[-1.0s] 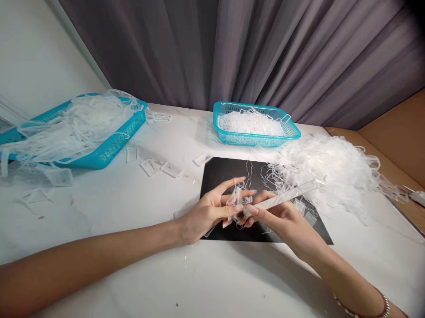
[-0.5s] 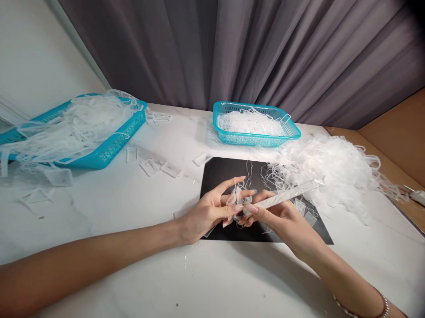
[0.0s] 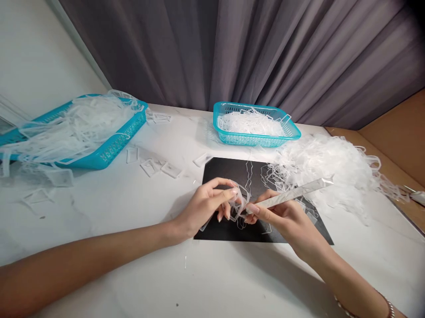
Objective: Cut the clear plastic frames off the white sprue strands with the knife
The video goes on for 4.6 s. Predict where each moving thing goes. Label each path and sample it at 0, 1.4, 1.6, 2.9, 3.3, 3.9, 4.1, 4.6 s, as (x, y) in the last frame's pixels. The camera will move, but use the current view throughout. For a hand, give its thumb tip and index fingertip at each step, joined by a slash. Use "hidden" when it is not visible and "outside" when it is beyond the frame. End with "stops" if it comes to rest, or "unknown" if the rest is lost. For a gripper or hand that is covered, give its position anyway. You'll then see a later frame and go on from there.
long white-handled craft knife: (287, 195) (291, 198) (292, 203) (275, 231) (294, 202) (288, 195) (290, 196) (295, 209)
left hand: (237, 189)/(237, 187) (240, 213)/(245, 223) (243, 211)/(245, 223) (241, 211)/(240, 220) (241, 207)/(242, 218) (242, 206)/(244, 218) stops
right hand: (251, 207)/(253, 215) (251, 206)/(252, 219) (250, 208)/(251, 218) (246, 215)/(250, 231) (251, 204)/(251, 218) (251, 198)/(255, 212) (251, 201)/(253, 214) (249, 206)/(247, 216)

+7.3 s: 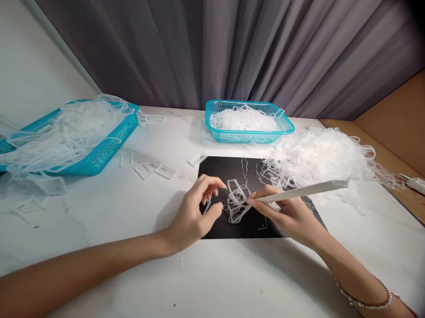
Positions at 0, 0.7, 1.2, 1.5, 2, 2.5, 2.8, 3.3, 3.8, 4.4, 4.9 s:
long white-handled craft knife: (297, 193) (307, 240) (316, 255) (324, 213) (321, 179) (322, 180) (301, 201) (329, 144) (302, 133) (284, 126) (260, 142)
tangle of white strands and clear frames: (238, 202) (241, 201) (241, 202) (244, 205) (252, 195) (253, 187) (247, 192) stops
clear rectangular plastic frame: hidden (244, 227) (237, 224) (240, 220) (241, 237) (224, 215) (235, 224) hidden hidden hidden hidden
left hand: (221, 202)/(226, 191) (240, 216)/(238, 220) (236, 218)/(239, 225) (236, 226)/(242, 236) (236, 248)/(242, 262) (227, 198)/(224, 210) (239, 216)/(242, 222) (226, 206)/(245, 194) (213, 196)/(211, 208) (215, 205)/(190, 217) (217, 207)/(191, 218)
right hand: (254, 204)/(251, 209) (251, 213)/(239, 216) (253, 212)/(242, 221) (258, 204)/(253, 208) (275, 177)/(273, 186) (269, 188)/(273, 195) (252, 220)/(250, 229) (275, 175)/(279, 179) unknown

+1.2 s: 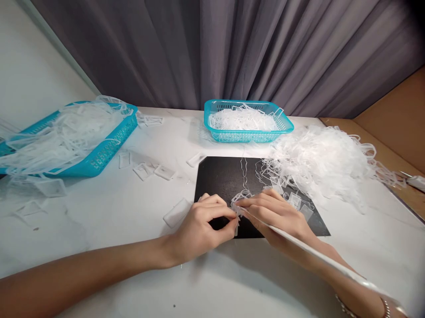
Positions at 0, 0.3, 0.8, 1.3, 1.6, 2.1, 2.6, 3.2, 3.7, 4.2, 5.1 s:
long white-handled craft knife: (315, 254) (323, 212) (320, 178) (321, 180) (300, 200) (328, 143) (301, 132) (283, 125) (259, 141) (313, 56) (301, 181)
tangle of white strands and clear frames: (240, 202) (243, 205) (251, 194) (252, 187) (246, 192) stops
clear rectangular plastic frame: (236, 224) (239, 220) (240, 238) (222, 215) (234, 224) hidden hidden hidden hidden hidden hidden
left hand: (235, 219)/(238, 225) (235, 226)/(241, 236) (235, 248)/(241, 262) (225, 198)/(222, 210) (238, 216)/(241, 222) (225, 207)/(243, 194) (212, 197)/(209, 208) (214, 205)/(189, 217) (216, 207)/(190, 219) (215, 205)/(192, 217) (248, 240)/(259, 219)
right hand: (252, 212)/(240, 221) (257, 204)/(252, 208) (274, 177)/(272, 186) (268, 187)/(272, 194) (251, 220)/(249, 229) (273, 174)/(277, 178) unknown

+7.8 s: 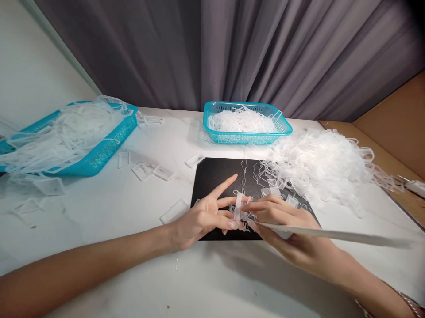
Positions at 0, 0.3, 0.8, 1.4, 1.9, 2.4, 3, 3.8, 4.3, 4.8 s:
long white-handled craft knife: (325, 234) (332, 266) (348, 208) (338, 224) (356, 188) (329, 192) (320, 202) (319, 192) (346, 174) (298, 209)
tangle of white strands and clear frames: (241, 212) (241, 211) (240, 215) (240, 219) (241, 219) (238, 226) (240, 222) (241, 219) (237, 217) (237, 215)
left hand: (237, 225)/(236, 175) (237, 225)/(233, 173) (228, 237)/(232, 174) (240, 208)/(247, 202) (241, 214)/(247, 215) (242, 212)/(239, 220) (238, 206)/(236, 216) (238, 208)/(236, 217) (235, 199)/(234, 210) (238, 199)/(237, 206)
right hand: (259, 225)/(249, 231) (258, 222)/(249, 229) (279, 191)/(271, 190) (270, 199)/(264, 203) (290, 182)/(284, 180) (269, 207)/(275, 219) (262, 211)/(267, 221) (269, 198)/(264, 203) (287, 182)/(290, 191) (251, 219)/(246, 228)

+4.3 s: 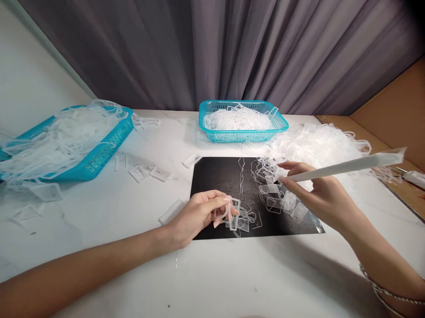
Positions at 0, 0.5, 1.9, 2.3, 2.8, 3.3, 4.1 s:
long white-handled craft knife: (340, 168) (293, 204) (293, 182) (283, 187) (284, 187) (289, 184) (286, 189)
tangle of white strands and clear frames: (234, 216) (233, 214) (243, 220) stops
left hand: (231, 197)/(231, 209) (235, 198)/(234, 204) (237, 224)/(240, 217) (244, 218)/(239, 235) (237, 214)/(226, 230) (252, 230)/(247, 228) (246, 220)/(238, 234)
right hand: (282, 179)/(286, 187) (247, 217)/(243, 225) (272, 201)/(276, 206) (256, 207)/(263, 213) (253, 206)/(262, 216) (253, 199)/(256, 215) (251, 205)/(252, 217)

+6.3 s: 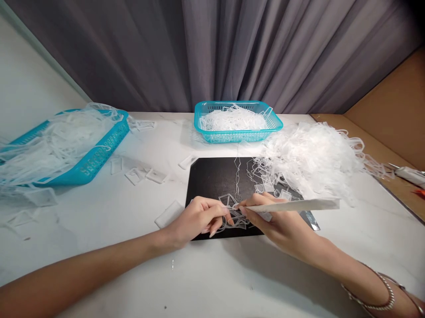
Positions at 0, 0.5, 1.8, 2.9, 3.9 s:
long white-handled craft knife: (290, 206) (305, 191) (270, 188) (294, 194) (307, 167)
clear rectangular plastic frame: hidden hidden hidden (227, 228) (235, 242)
left hand: (228, 210)/(231, 229) (220, 198)/(221, 213) (232, 208)/(233, 213) (233, 207)/(233, 226) (219, 264)/(225, 279)
right hand: (247, 211)/(253, 223) (257, 206)/(251, 211) (250, 200)/(257, 207) (249, 202)/(247, 211) (273, 170)/(272, 177)

